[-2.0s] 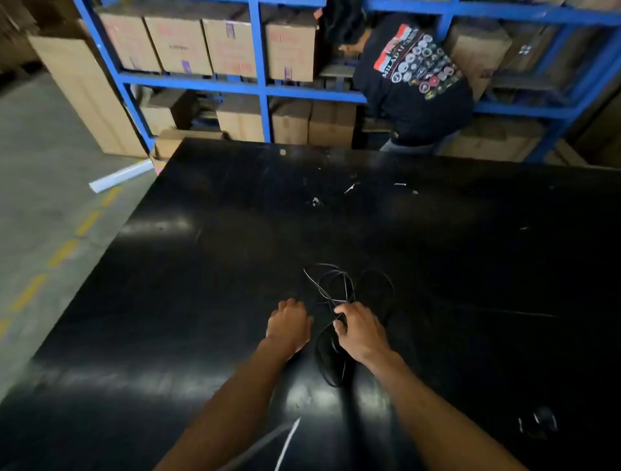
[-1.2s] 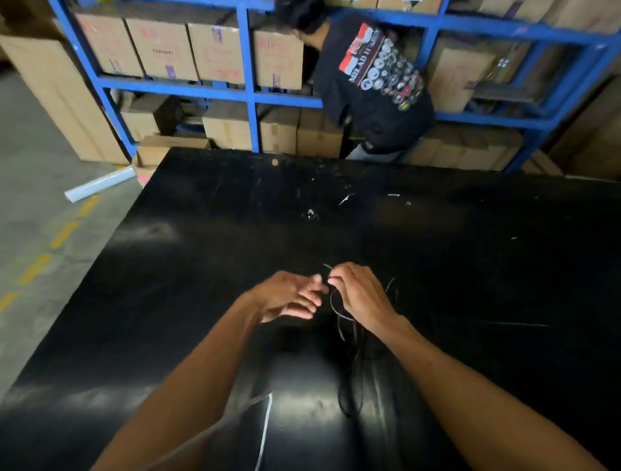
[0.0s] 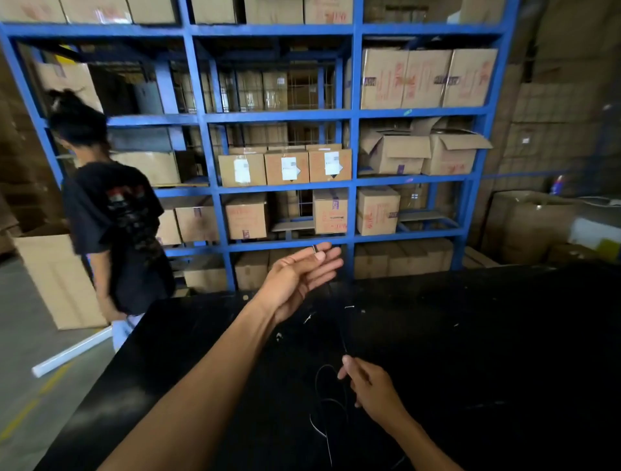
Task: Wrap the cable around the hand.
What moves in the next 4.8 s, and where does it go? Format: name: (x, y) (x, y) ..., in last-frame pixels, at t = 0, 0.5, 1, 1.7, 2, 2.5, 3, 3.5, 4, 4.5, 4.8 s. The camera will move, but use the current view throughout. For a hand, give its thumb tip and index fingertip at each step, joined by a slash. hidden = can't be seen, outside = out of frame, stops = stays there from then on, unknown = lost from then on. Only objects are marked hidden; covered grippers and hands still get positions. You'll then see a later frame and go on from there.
thin black cable: (336, 379) (323, 389) (323, 399) (331, 411) (327, 410) (324, 417) (323, 411) (319, 402) (337, 369) (315, 366) (330, 363)
left hand: (323, 256)/(332, 247) (289, 270)/(300, 265) (288, 252)/(301, 226) (336, 287)/(355, 298) (345, 314)/(368, 342) (357, 321)/(391, 348) (323, 278)/(344, 269) (274, 305)/(291, 299) (322, 277)/(355, 265) (260, 256)/(286, 254) (325, 314)/(340, 325)
right hand: (345, 357)/(340, 381) (402, 305)/(402, 331) (370, 303)/(373, 327) (347, 307)/(338, 278) (344, 295)/(325, 293) unknown

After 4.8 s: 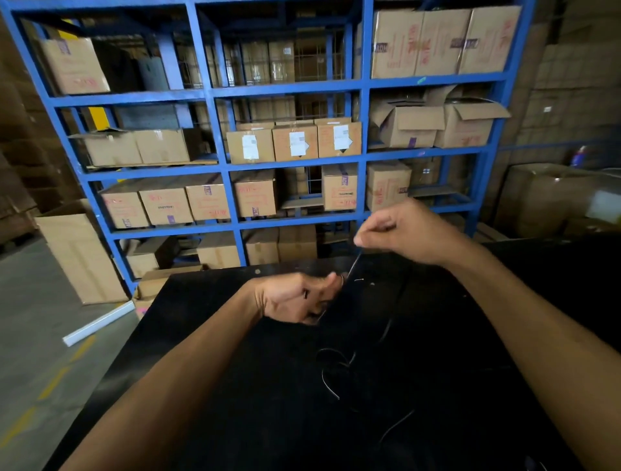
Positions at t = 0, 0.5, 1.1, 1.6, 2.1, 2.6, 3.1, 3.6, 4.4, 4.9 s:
thin black cable: (342, 320) (320, 255) (300, 283) (320, 249) (261, 253) (332, 282) (268, 225) (316, 281) (264, 245) (324, 272)
left hand: (337, 275)/(351, 288) (307, 217)/(335, 209) (294, 264)/(312, 273) (308, 227)/(341, 212) (258, 230)/(276, 230) (321, 259)/(352, 251) (255, 203)/(275, 194) (312, 273)/(330, 287) (258, 224)/(277, 222) (307, 245)/(338, 243)
right hand: (355, 243)/(353, 240) (335, 274)/(332, 283) (356, 202)/(353, 205) (338, 246)/(330, 249) (335, 256)/(334, 271) (347, 169)/(340, 182) (315, 289)/(311, 303) (323, 200)/(321, 200) (321, 253)/(320, 265) (329, 202)/(330, 212)

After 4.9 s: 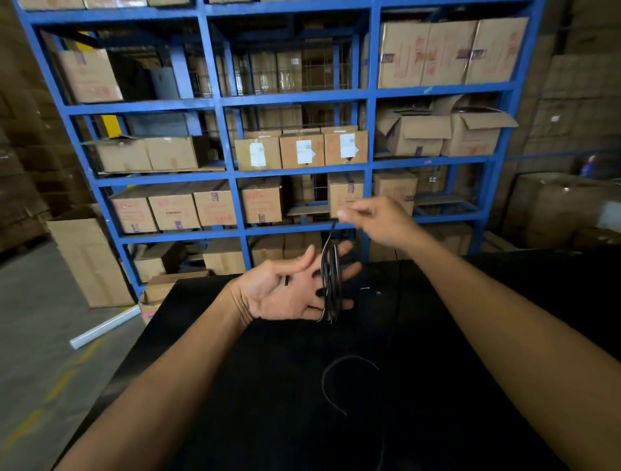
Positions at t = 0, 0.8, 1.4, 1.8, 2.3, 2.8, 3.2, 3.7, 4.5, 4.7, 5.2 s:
thin black cable: (332, 282) (306, 273) (302, 224) (288, 262) (325, 284) (291, 233) (316, 289) (317, 248) (330, 296) (329, 294) (304, 264)
left hand: (316, 254)/(347, 253) (302, 252)/(318, 263) (292, 203)/(317, 193) (282, 241)/(302, 240) (320, 260)/(349, 263) (275, 210)/(294, 206) (313, 272)/(329, 285) (308, 227)/(335, 219) (330, 275)/(349, 283) (325, 268)/(353, 282) (293, 230)/(289, 256)
right hand: (338, 211)/(339, 221) (331, 241)/(338, 253) (321, 279)/(310, 284) (328, 284)/(327, 286) (344, 245)/(336, 238) (324, 292)/(318, 291) (340, 248)/(337, 245) (328, 285)/(319, 286) (334, 259)/(332, 264) (341, 251)/(333, 249) (326, 258)/(321, 238)

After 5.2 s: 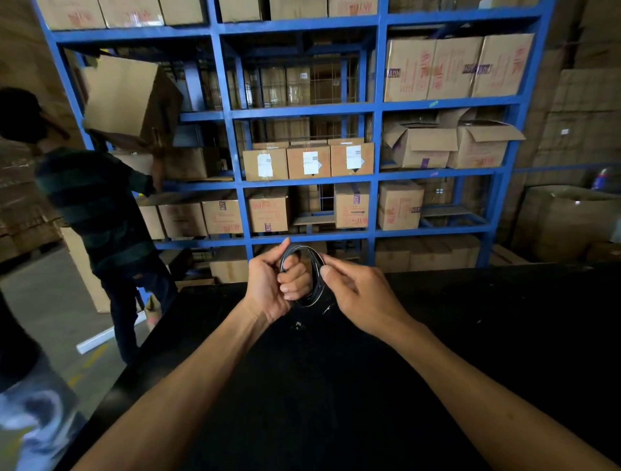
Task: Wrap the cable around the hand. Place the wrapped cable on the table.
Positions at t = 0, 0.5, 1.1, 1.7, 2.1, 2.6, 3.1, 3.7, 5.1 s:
thin black cable: (302, 275) (304, 274) (338, 278) (346, 271) (349, 269) (350, 267) (340, 275) (339, 274) (351, 286)
left hand: (292, 241)/(287, 267) (290, 250)/(285, 270) (300, 242)/(329, 276) (324, 248)/(338, 274) (348, 262)/(344, 258) (317, 267)/(322, 294) (319, 239)/(345, 262) (320, 252)/(358, 271) (349, 268)/(351, 281)
right hand: (324, 270)/(319, 249) (320, 260)/(314, 244) (353, 266)/(341, 268) (362, 261)/(356, 246) (366, 260)/(362, 246) (370, 257)/(362, 241) (359, 263)/(350, 248) (359, 258)/(352, 247) (365, 288)/(362, 251)

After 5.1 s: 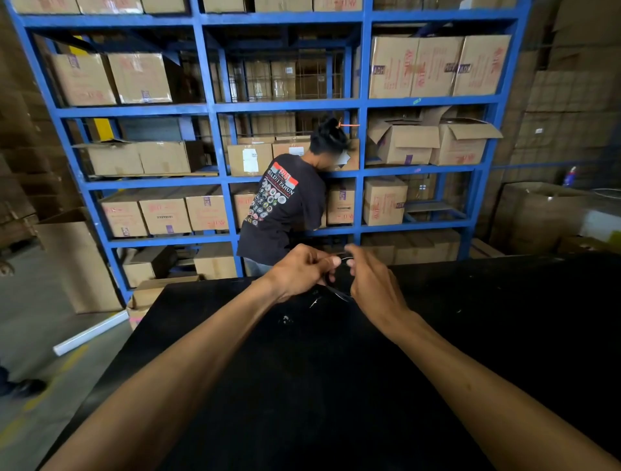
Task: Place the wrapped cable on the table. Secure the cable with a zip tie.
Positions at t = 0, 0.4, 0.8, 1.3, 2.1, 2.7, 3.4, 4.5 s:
thin black cable: (339, 277) (339, 290) (340, 299) (363, 315) (416, 373) (445, 436) (453, 433) (431, 364)
small black cable tie: hidden hidden hidden hidden hidden outside (503, 433) (442, 359)
left hand: (336, 259)/(339, 271) (325, 268)/(334, 264) (332, 286)/(335, 292) (357, 297)/(362, 308) (403, 356)/(413, 366) (431, 416)/(437, 430) (440, 416)/(443, 420) (417, 354)/(421, 356)
right hand: (351, 278)/(348, 243) (347, 271)/(338, 261) (349, 290)/(342, 271) (376, 298)/(369, 295) (422, 363)/(417, 354) (484, 440)/(466, 427) (507, 436)/(493, 428) (448, 381)/(444, 376)

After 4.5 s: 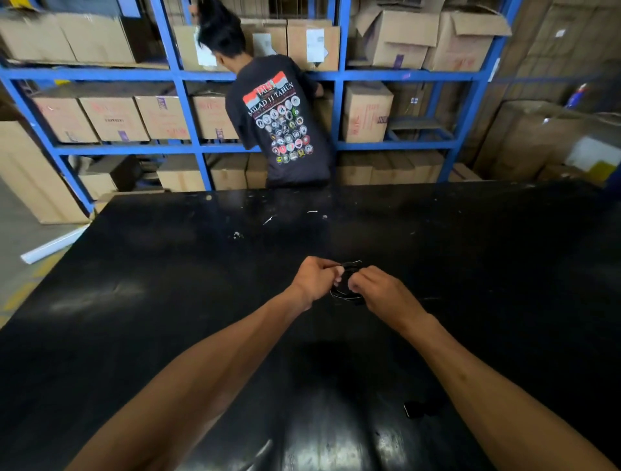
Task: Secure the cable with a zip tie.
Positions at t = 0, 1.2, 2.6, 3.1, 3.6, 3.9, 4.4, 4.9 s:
thin black cable: (348, 281) (350, 269) (353, 270) (352, 259) (359, 257) (361, 260) (365, 282) (384, 330)
left hand: (338, 271)/(343, 272) (346, 257)/(340, 252) (349, 263)/(350, 254) (336, 249)/(344, 244) (351, 232)/(347, 230) (355, 254)/(359, 237) (361, 270)/(366, 266) (377, 319)/(376, 315)
right hand: (360, 296)/(355, 291) (357, 266)/(357, 247) (363, 258)/(352, 245) (361, 243)/(360, 222) (369, 255)/(368, 233) (373, 252)/(368, 240) (378, 268)/(373, 257) (419, 383)/(412, 369)

